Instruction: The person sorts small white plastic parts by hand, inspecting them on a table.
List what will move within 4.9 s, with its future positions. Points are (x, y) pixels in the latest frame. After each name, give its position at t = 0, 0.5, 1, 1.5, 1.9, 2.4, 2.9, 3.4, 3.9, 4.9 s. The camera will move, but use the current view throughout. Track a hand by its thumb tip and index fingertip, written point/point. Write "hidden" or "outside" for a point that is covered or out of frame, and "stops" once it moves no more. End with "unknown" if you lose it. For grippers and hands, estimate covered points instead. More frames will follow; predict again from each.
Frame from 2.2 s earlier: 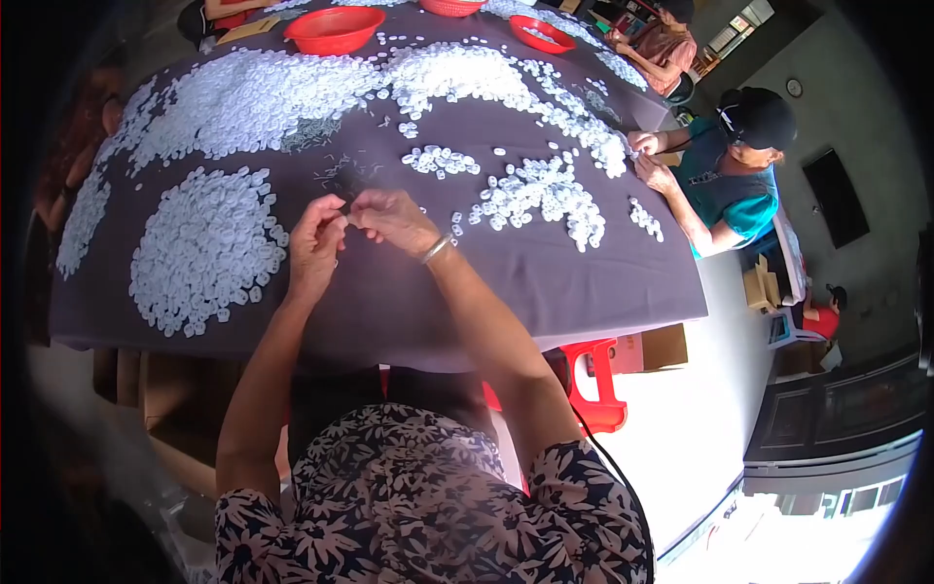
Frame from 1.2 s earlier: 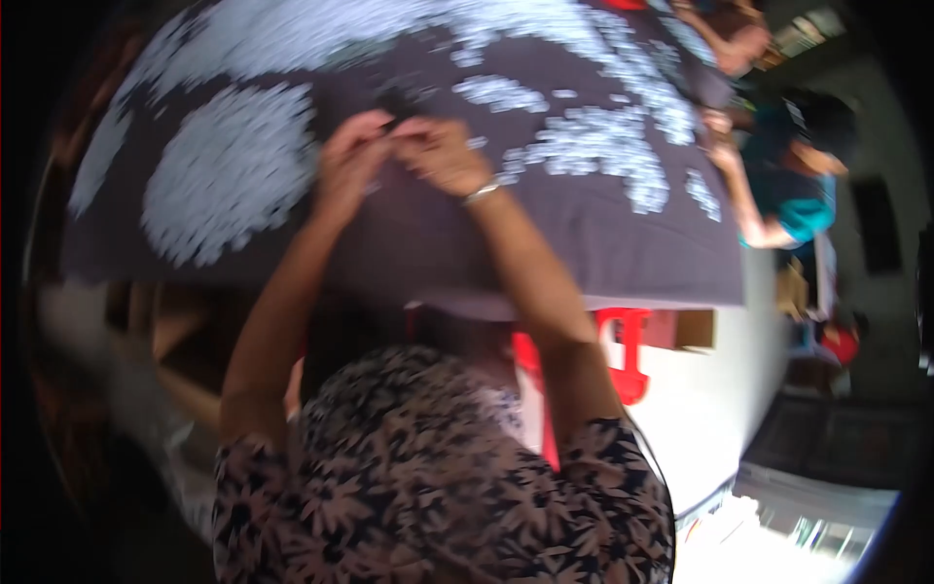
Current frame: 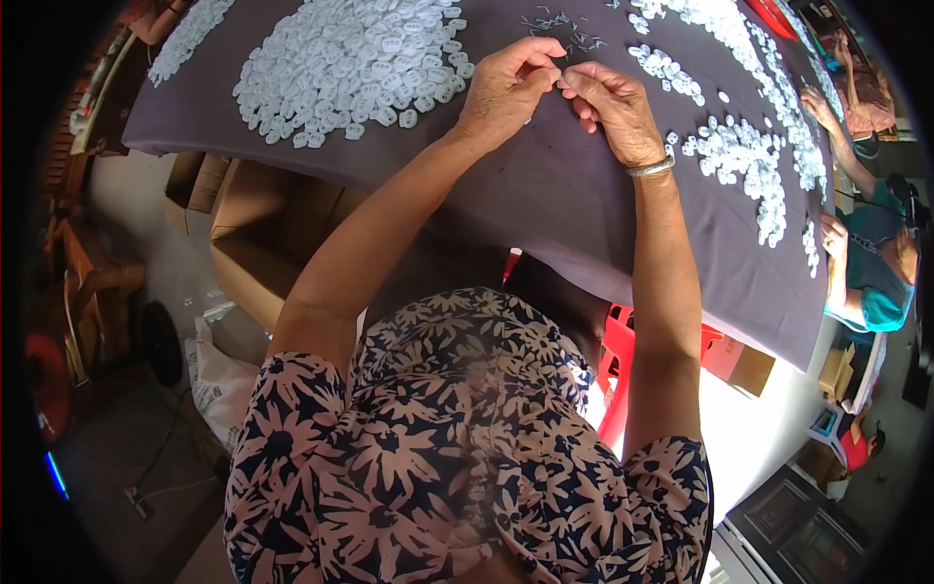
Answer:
left hand: (555, 75)/(562, 56) (550, 70)/(563, 51) (549, 70)/(560, 47) (548, 70)/(556, 46) (553, 73)/(561, 50) (544, 65)/(547, 39) (531, 70)/(530, 49) (523, 55)/(527, 38) (547, 61)/(542, 34) (533, 52)/(523, 30)
right hand: (570, 77)/(562, 83) (565, 79)/(559, 82) (560, 81)/(559, 81) (565, 79)/(561, 78) (574, 75)/(565, 71) (591, 78)/(586, 79) (601, 80)/(607, 80) (573, 61)/(579, 55) (566, 70)/(567, 71) (599, 57)/(600, 55)

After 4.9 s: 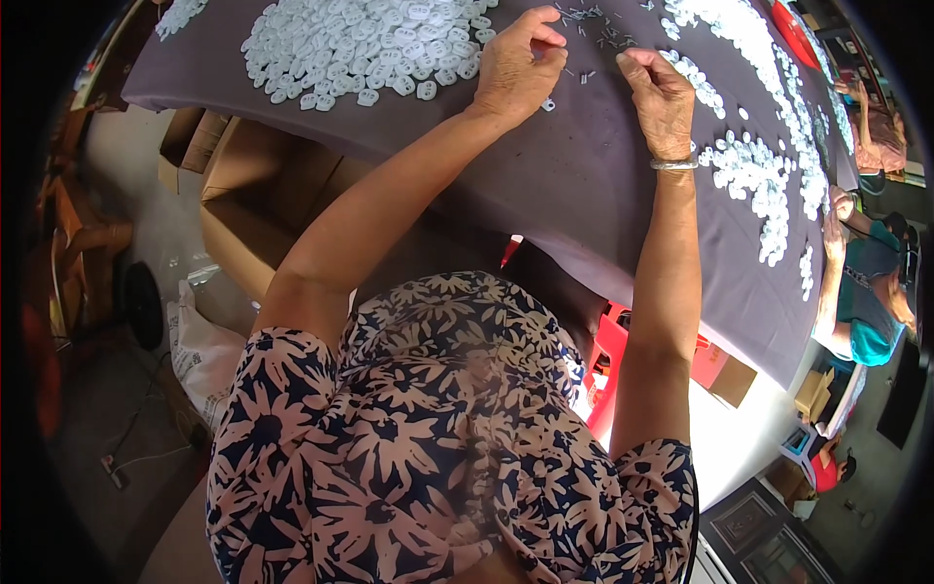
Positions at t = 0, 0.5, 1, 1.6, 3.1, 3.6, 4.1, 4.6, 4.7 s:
small white plastic insert: (549, 105) (539, 100) (558, 83) (555, 80) (569, 79) (568, 86) (563, 84) (556, 82) (552, 85)
tiny metal spring: hidden hidden hidden hidden (586, 76) (568, 80) stops
left hand: (563, 39)/(556, 16) (541, 20)/(545, 3) (544, 86)/(546, 49) (549, 84)/(543, 48) (565, 81)/(557, 44) (563, 85)/(557, 49) (561, 83)/(551, 41) (549, 80)/(547, 69) (547, 82)/(546, 70)
right hand: (629, 55)/(630, 54) (547, 103)/(554, 91) (569, 84)/(567, 81) (567, 81)/(562, 82) (599, 57)/(591, 54) (579, 71)/(574, 68) (572, 76)/(567, 73) (567, 74)/(559, 73) (562, 78)/(555, 77)

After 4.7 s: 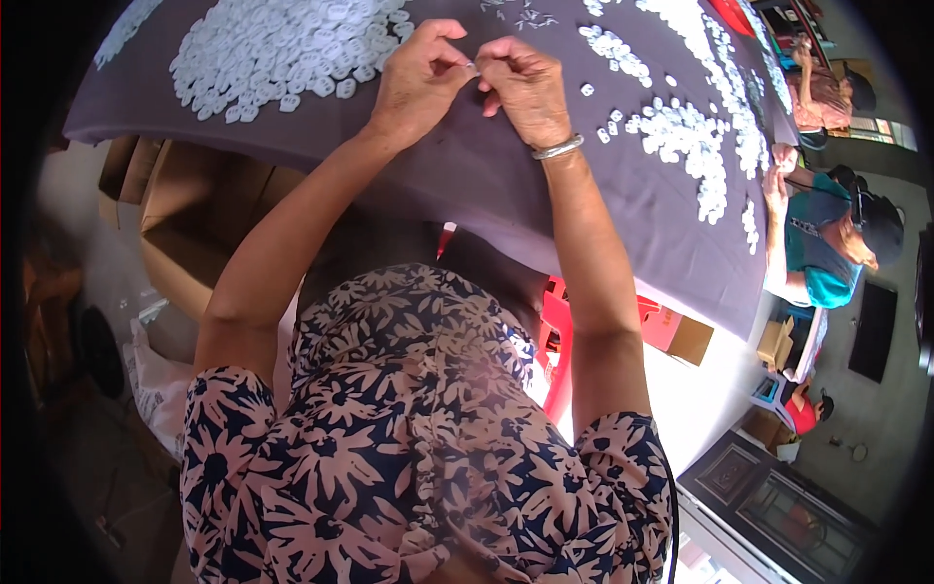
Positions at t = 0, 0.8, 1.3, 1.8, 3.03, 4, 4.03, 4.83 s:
small white plastic insert: (473, 69) (483, 67) (477, 67) (479, 66) (489, 68) stops
white oval plastic shell: hidden hidden hidden (658, 153) (517, 55) (545, 79) (545, 79) (505, 50)
left hand: (468, 67)/(466, 55) (477, 69)/(468, 32) (470, 68)/(465, 64) (473, 67)/(468, 37) (480, 69)/(477, 37) stops
right hand: (483, 61)/(475, 61) (623, 133)/(622, 126) (688, 154)/(688, 149) (662, 157)/(666, 152) (534, 50)/(526, 44) (547, 82)/(550, 71) (546, 80)/(549, 70) (513, 45)/(509, 38)

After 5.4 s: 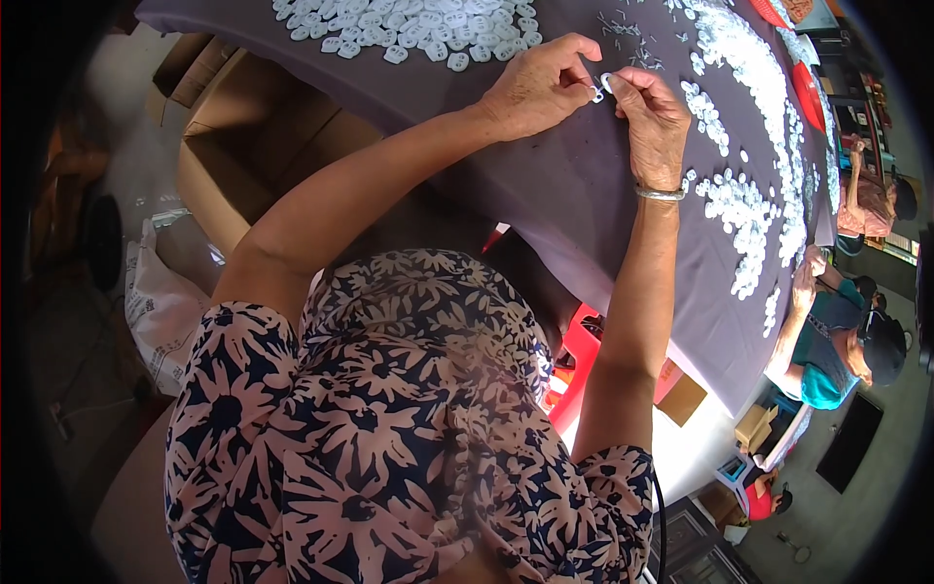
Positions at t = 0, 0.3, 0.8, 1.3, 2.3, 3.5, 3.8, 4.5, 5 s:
left hand: (589, 90)/(597, 60) (587, 89)/(594, 59) (584, 89)/(591, 56) (588, 90)/(598, 65) (581, 99)/(606, 87) (555, 9)/(548, 33) (598, 85)/(553, 112) (602, 92)/(554, 108) (603, 98)/(566, 112)
right hand: (615, 81)/(615, 74) (606, 84)/(604, 74) (596, 100)/(601, 80) (589, 103)/(602, 83) (566, 109)/(593, 111) (594, 99)/(588, 94) (734, 167)/(715, 178) (701, 209)/(705, 205) (673, 187)/(680, 186)

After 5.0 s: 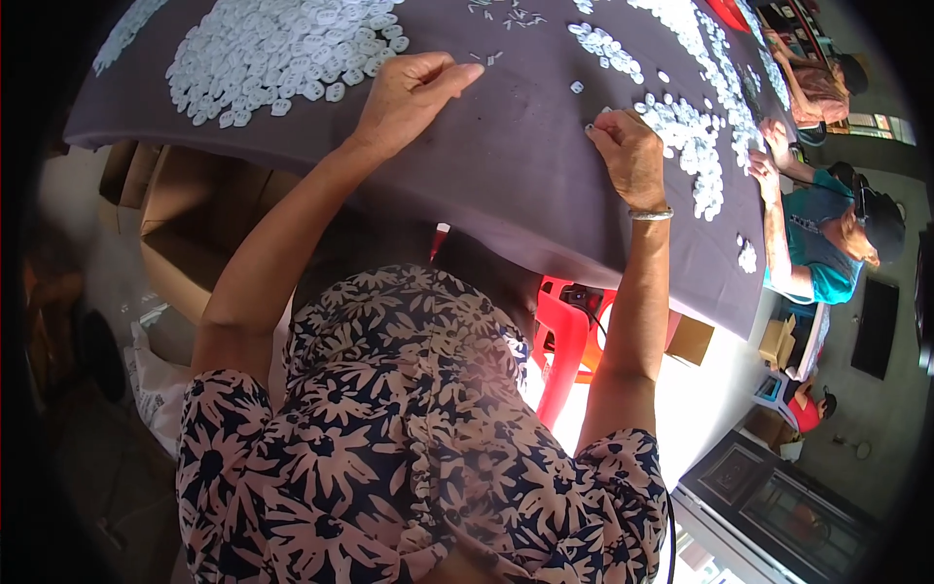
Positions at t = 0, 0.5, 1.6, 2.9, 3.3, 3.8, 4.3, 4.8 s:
small white plastic insert: (590, 128) (506, 86) (466, 69) stops
left hand: (478, 71)/(450, 98) (474, 82)/(478, 54) (464, 70)/(459, 45) (463, 67)/(454, 41) (459, 68)/(451, 45) (464, 68)/(451, 54) stops
right hand: (594, 131)/(601, 128) (515, 82)/(516, 79) (491, 47)/(491, 41) (481, 53)/(475, 48) (475, 58)/(469, 55) (472, 56)/(468, 54) (642, 106)/(636, 106) (611, 154)/(619, 150)

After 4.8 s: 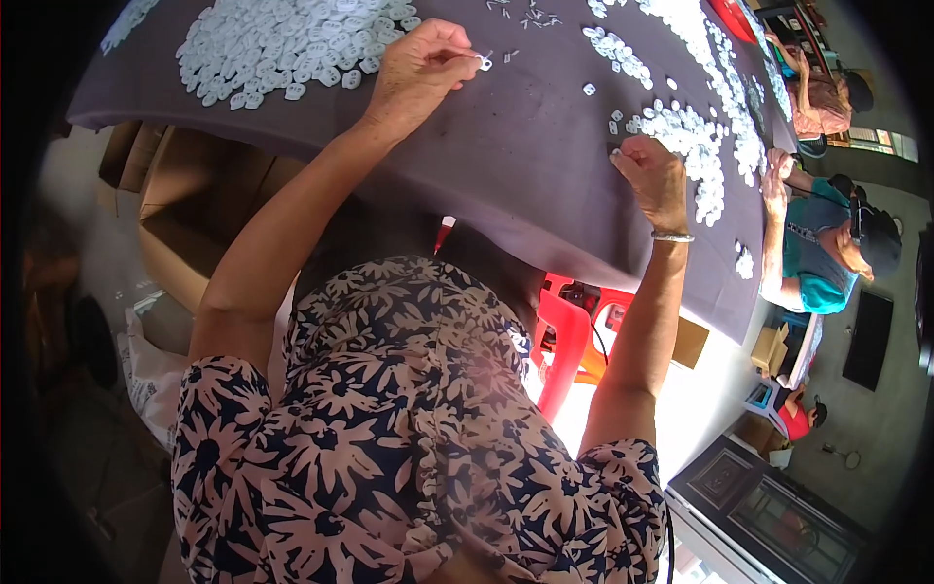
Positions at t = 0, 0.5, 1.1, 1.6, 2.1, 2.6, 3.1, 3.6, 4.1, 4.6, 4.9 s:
white oval plastic shell: (616, 153) (610, 147) (602, 139) (493, 33) (486, 43) (484, 48) (477, 54) (480, 62) (480, 69) hidden hidden
right hand: (618, 156)/(626, 153) (628, 147)/(630, 143) (616, 140)/(619, 137) (512, 36)/(507, 27) (506, 47)/(500, 36) (502, 50)/(498, 40) (488, 66)/(490, 52) (485, 76)/(488, 57) (469, 83)/(479, 57) (455, 88)/(478, 83) (452, 81)/(478, 79)

